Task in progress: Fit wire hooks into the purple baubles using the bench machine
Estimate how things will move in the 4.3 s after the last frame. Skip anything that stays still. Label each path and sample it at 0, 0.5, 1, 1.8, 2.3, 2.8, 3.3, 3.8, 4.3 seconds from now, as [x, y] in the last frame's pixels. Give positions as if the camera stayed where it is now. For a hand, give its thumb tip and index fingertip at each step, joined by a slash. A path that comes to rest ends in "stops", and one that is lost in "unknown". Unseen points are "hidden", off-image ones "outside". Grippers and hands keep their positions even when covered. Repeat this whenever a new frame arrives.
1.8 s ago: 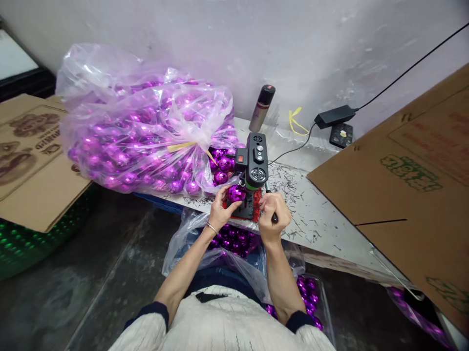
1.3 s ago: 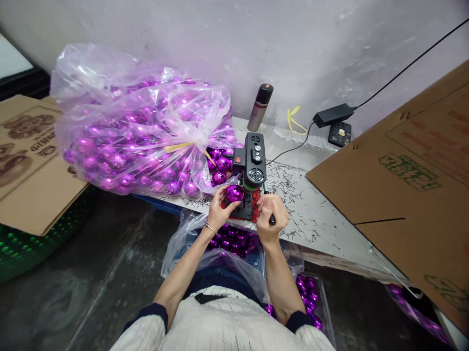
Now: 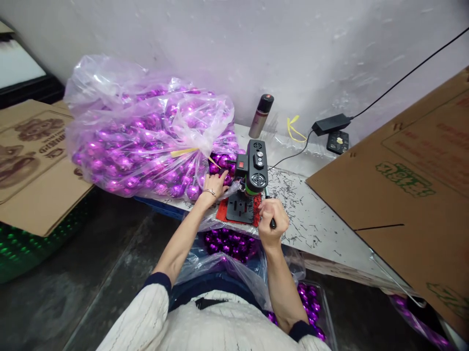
shiny purple bauble: [226, 180] [216, 196] [232, 203] [242, 202] [243, 201] [243, 200] [241, 203] [233, 224] hidden
left hand: [228, 186]/[226, 172] [215, 196]/[215, 184] [239, 209]/[227, 192] [247, 211]/[240, 193] [247, 212]/[240, 194] [246, 212]/[240, 194] [246, 216]/[239, 197] [225, 178]/[224, 174] [229, 168]/[222, 154]
right hand: [267, 207]/[259, 217] [268, 203]/[260, 215] [270, 199]/[263, 211] [268, 204]/[260, 212] [261, 216]/[254, 221] [262, 218]/[254, 221] [270, 203]/[262, 215] [266, 208]/[258, 219] [265, 209]/[257, 219]

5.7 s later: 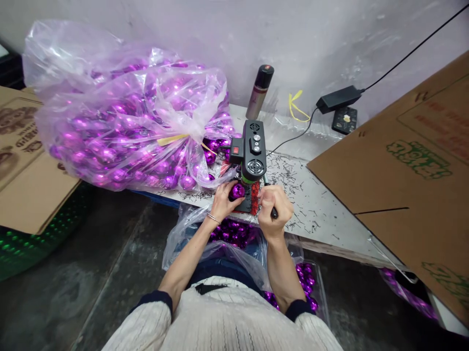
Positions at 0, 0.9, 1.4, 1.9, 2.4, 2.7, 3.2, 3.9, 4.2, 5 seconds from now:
black machine lever handle: [272, 207] [270, 209] [264, 212] [263, 213] [275, 204] [268, 209] [268, 209] [276, 203] [274, 206] [273, 208]
shiny purple bauble: [237, 191] [241, 191] [241, 191] [241, 190] [239, 203] hidden hidden hidden hidden hidden
shiny purple bauble: hidden hidden hidden hidden hidden hidden [217, 154] [230, 190] [237, 190] [240, 190]
left hand: [245, 198]/[239, 182] [245, 199]/[237, 183] [245, 199]/[237, 184] [245, 199]/[237, 183] [244, 217]/[237, 197] [235, 217]/[234, 202] [218, 162]/[217, 147] [233, 192]/[226, 183] [240, 197]/[233, 183] [245, 197]/[238, 182]
right hand: [267, 195]/[258, 204] [263, 200]/[257, 209] [260, 208]/[252, 211] [259, 209]/[252, 212] [268, 194]/[259, 204] [264, 199]/[256, 209] [263, 199]/[255, 209] [270, 191]/[260, 203] [268, 193]/[259, 203] [267, 195]/[258, 205]

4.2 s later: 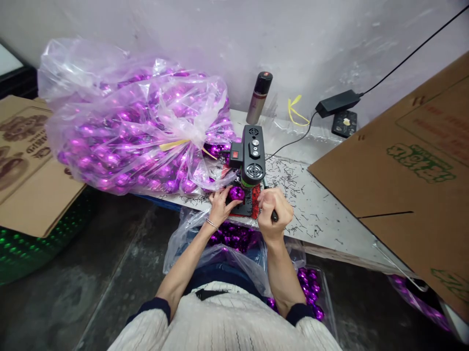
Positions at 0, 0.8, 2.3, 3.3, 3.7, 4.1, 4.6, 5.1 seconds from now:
black machine lever handle: [273, 210] [271, 212] [270, 213] [266, 213] [270, 211] [273, 209] [271, 212] [263, 216]
shiny purple bauble: hidden hidden hidden [223, 157] [212, 182] [235, 193] [242, 197] [241, 195]
left hand: [240, 200]/[233, 187] [245, 201]/[238, 185] [246, 202]/[239, 186] [225, 159]/[220, 155] [207, 179]/[207, 171] [240, 199]/[231, 184] [246, 206]/[240, 188] [246, 202]/[239, 186]
right hand: [266, 197]/[257, 207] [265, 199]/[256, 209] [266, 200]/[257, 210] [261, 204]/[253, 214] [264, 199]/[257, 210] [267, 196]/[258, 207] [265, 200]/[256, 209] [259, 210]/[252, 214]

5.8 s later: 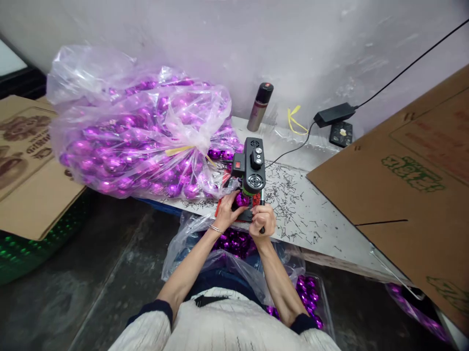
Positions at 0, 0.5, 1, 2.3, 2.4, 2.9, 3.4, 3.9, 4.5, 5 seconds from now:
black machine lever handle: [262, 222] [272, 219] [269, 221] [273, 219] [274, 219] [274, 217] [275, 218] [274, 219] [265, 223] [259, 225]
shiny purple bauble: [243, 199] [241, 229] hidden hidden hidden hidden hidden hidden hidden hidden
left hand: [246, 207]/[240, 192] [242, 243]/[241, 223] unknown
right hand: [260, 219]/[252, 222] [268, 208]/[260, 218] [265, 211]/[257, 222] [269, 206]/[259, 214] [268, 206]/[260, 215] [269, 205]/[260, 215] [269, 206]/[259, 214] [267, 208]/[259, 217] [262, 220]/[254, 222] [259, 219]/[252, 222]

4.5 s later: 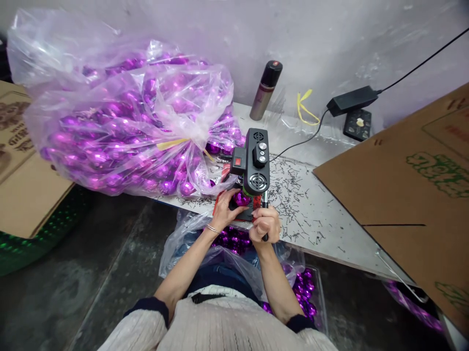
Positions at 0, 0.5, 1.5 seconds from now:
black machine lever handle: [265, 226] [259, 227] [277, 213]
left hand: [247, 207]/[239, 191] [245, 205]/[240, 190] [226, 243]/[230, 231]
right hand: [263, 224]/[254, 225] [259, 222]/[251, 224] [219, 215]/[215, 204]

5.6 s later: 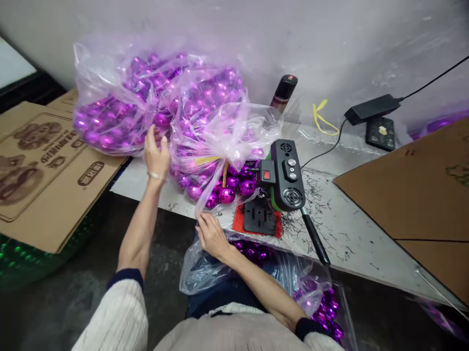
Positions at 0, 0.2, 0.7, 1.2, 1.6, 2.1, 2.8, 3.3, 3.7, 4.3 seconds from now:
black machine lever handle: [316, 240] [316, 240] [316, 240] [316, 240] [316, 240] [316, 240] [316, 240] [316, 240] [317, 239] [296, 244]
shiny purple bauble: [226, 195] [226, 195] [226, 195] [226, 195] [226, 193] [246, 240] [251, 210] [263, 213] stops
right hand: [198, 228]/[194, 213] [205, 234]/[201, 218] [218, 216]/[218, 202] [219, 215]/[219, 201] [227, 249]/[222, 234] [254, 251]/[258, 229] [266, 250]/[256, 243] [285, 259]/[275, 252] [296, 248]/[314, 227] [293, 241]/[283, 242]

